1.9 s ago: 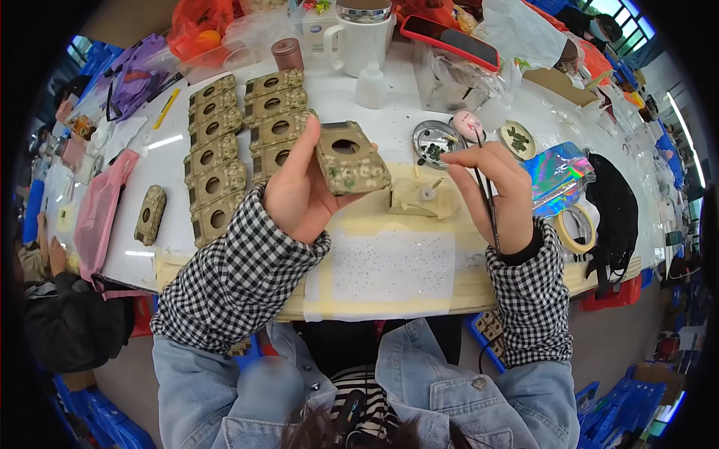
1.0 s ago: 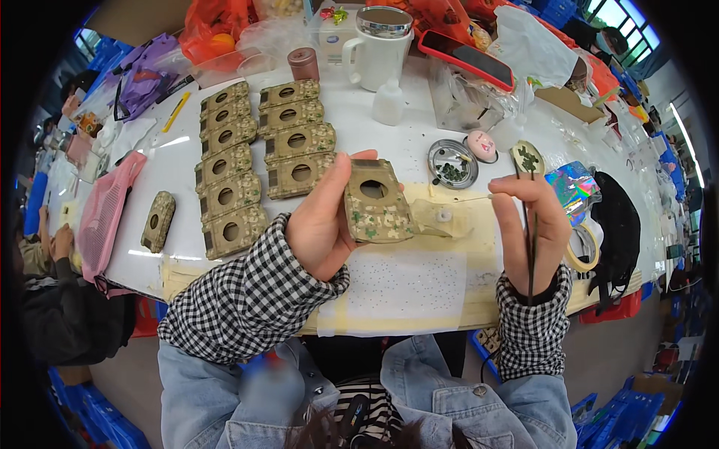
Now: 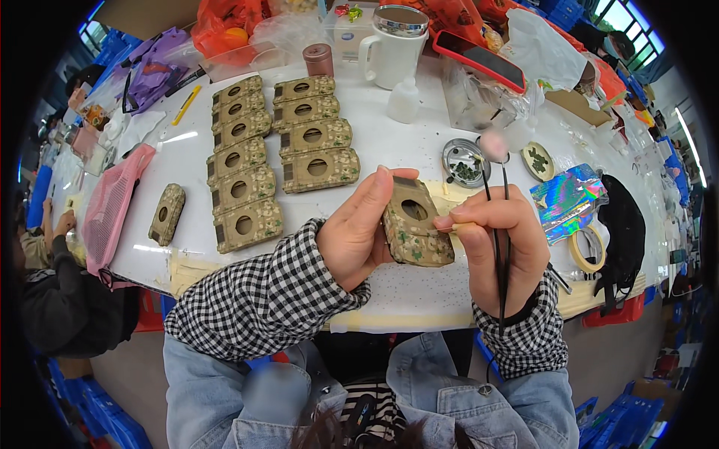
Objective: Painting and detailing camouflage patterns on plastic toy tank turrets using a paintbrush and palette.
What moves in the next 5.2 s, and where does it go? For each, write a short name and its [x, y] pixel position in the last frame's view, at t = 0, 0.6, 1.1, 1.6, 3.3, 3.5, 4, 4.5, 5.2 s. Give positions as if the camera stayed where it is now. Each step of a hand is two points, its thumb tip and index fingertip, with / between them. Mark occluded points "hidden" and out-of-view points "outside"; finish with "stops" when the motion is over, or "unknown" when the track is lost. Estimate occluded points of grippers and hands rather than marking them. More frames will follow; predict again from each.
camouflage toy tank hull: [417, 222] [417, 222] [396, 206] stops
black tweezers: [501, 247] [500, 247] [514, 237] [519, 254] [465, 277] [464, 277] [467, 274] [479, 270] [499, 264]
thin wooden applicator stick: [445, 229] [444, 229] [473, 210] [467, 216] stops
left hand: [374, 168]/[421, 180] [373, 167]/[420, 179] [348, 152]/[402, 171] [343, 144]/[405, 164] [342, 148]/[406, 164] [347, 148]/[407, 167] [342, 145]/[404, 162] unknown
right hand: [454, 225]/[466, 216] [455, 226]/[464, 213] [491, 208]/[499, 203] [505, 251]/[508, 202] [435, 283]/[435, 279] stops

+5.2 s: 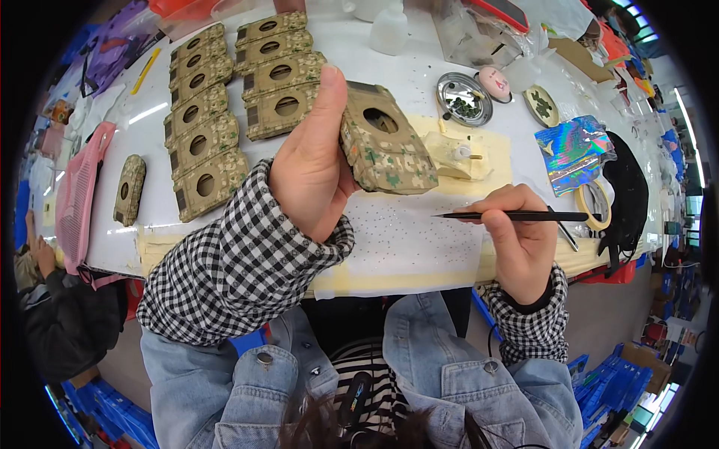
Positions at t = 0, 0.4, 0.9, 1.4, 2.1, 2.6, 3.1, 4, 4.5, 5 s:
camouflage toy tank hull: [385, 138] [392, 150] [395, 151] [395, 151] [396, 150] [395, 150] [395, 150] [395, 148] [394, 148] hidden
black tweezers: [512, 216] [563, 206] [544, 195] [541, 192] [541, 192] [539, 192] [539, 192] [533, 207] [530, 216] hidden
left hand: [325, 69]/[390, 95] [339, 77]/[387, 99] [345, 81]/[384, 98] unknown
right hand: [481, 215]/[480, 211] [514, 194]/[509, 185] [477, 183]/[475, 171] [470, 180]/[471, 168] [477, 180]/[470, 168] [472, 182]/[468, 168] [471, 180]/[467, 167] unknown

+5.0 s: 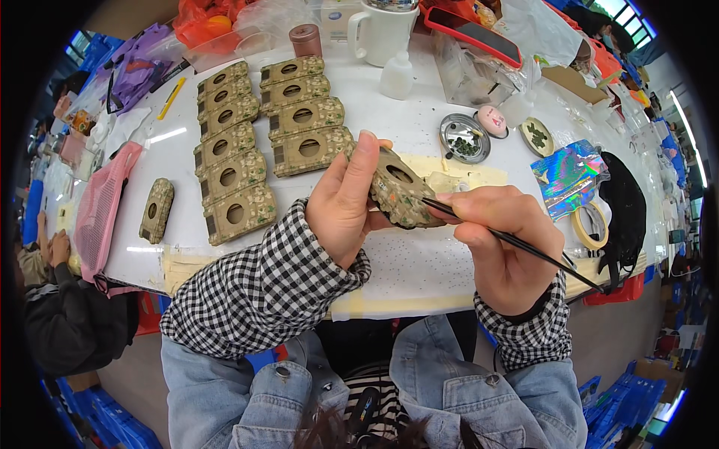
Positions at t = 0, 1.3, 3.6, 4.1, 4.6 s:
black tweezers: hidden [561, 247] [498, 214] stops

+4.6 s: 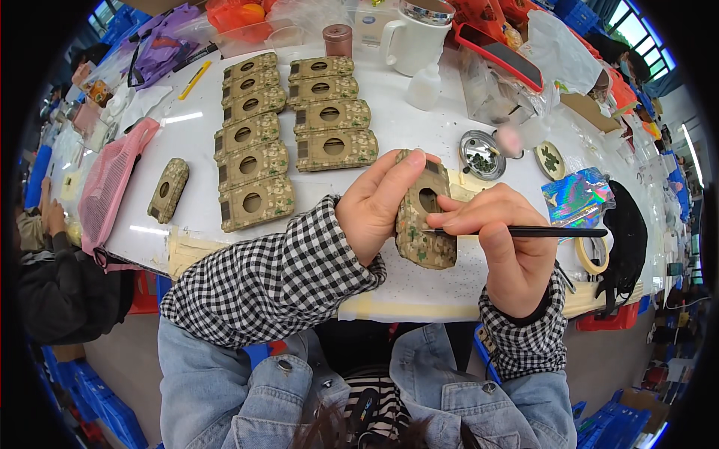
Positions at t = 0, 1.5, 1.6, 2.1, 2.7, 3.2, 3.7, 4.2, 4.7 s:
camouflage toy tank hull: hidden [411, 194] [412, 194] [417, 197] [424, 203] [423, 203] [415, 196] [408, 200] [405, 202]
black tweezers: [516, 231] [522, 239] [516, 238] [561, 254] [517, 231] [525, 230] [518, 226] [531, 268] [519, 243]
thin wooden applicator stick: [491, 207] [491, 207] [490, 207] [512, 211] [458, 202] [460, 205] [486, 195] [481, 206] [481, 206]
right hand: [474, 226]/[453, 223] [501, 217]/[511, 202] [496, 215]/[505, 201] [520, 215]/[533, 202] [473, 206]/[478, 196] [489, 200]/[491, 195] [500, 199]/[510, 192] [505, 267]/[507, 247] [500, 244]/[496, 244]

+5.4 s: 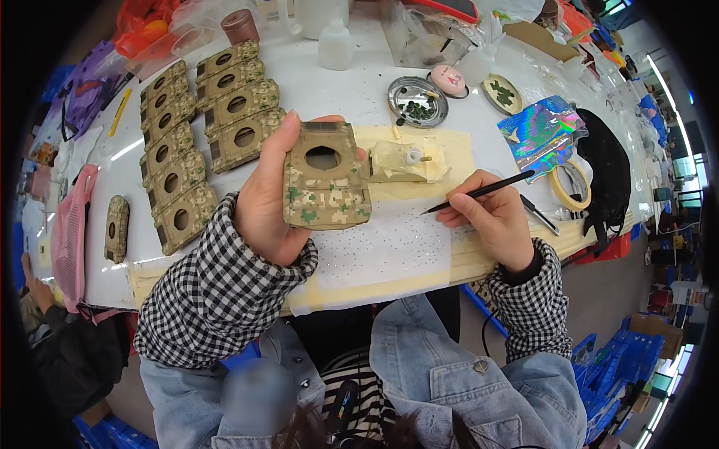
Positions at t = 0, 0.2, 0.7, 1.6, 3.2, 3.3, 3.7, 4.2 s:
black tweezers: [477, 192] [478, 192] [478, 192] hidden [479, 192] [479, 191] [505, 183] [464, 153]

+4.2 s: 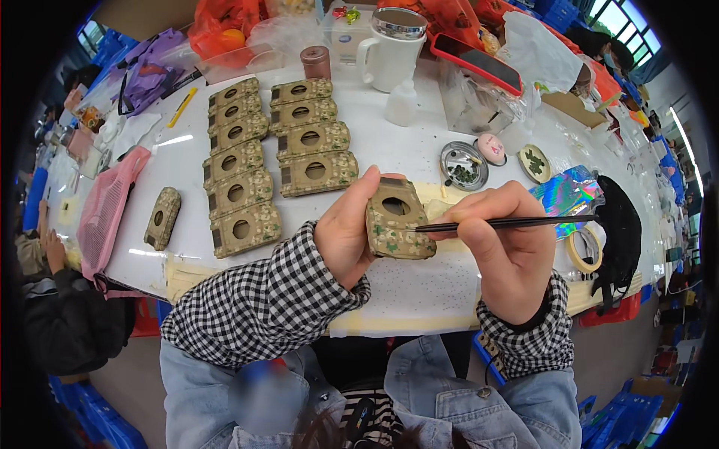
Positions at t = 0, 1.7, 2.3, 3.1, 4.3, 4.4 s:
black tweezers: [506, 223] [492, 218] [492, 217] [492, 219] [546, 238] [521, 238]
right hand: [464, 226]/[464, 220] [448, 221]/[449, 216] [454, 221]/[452, 215] [451, 221]/[450, 215] [519, 210]/[515, 203] [498, 219]/[501, 207]

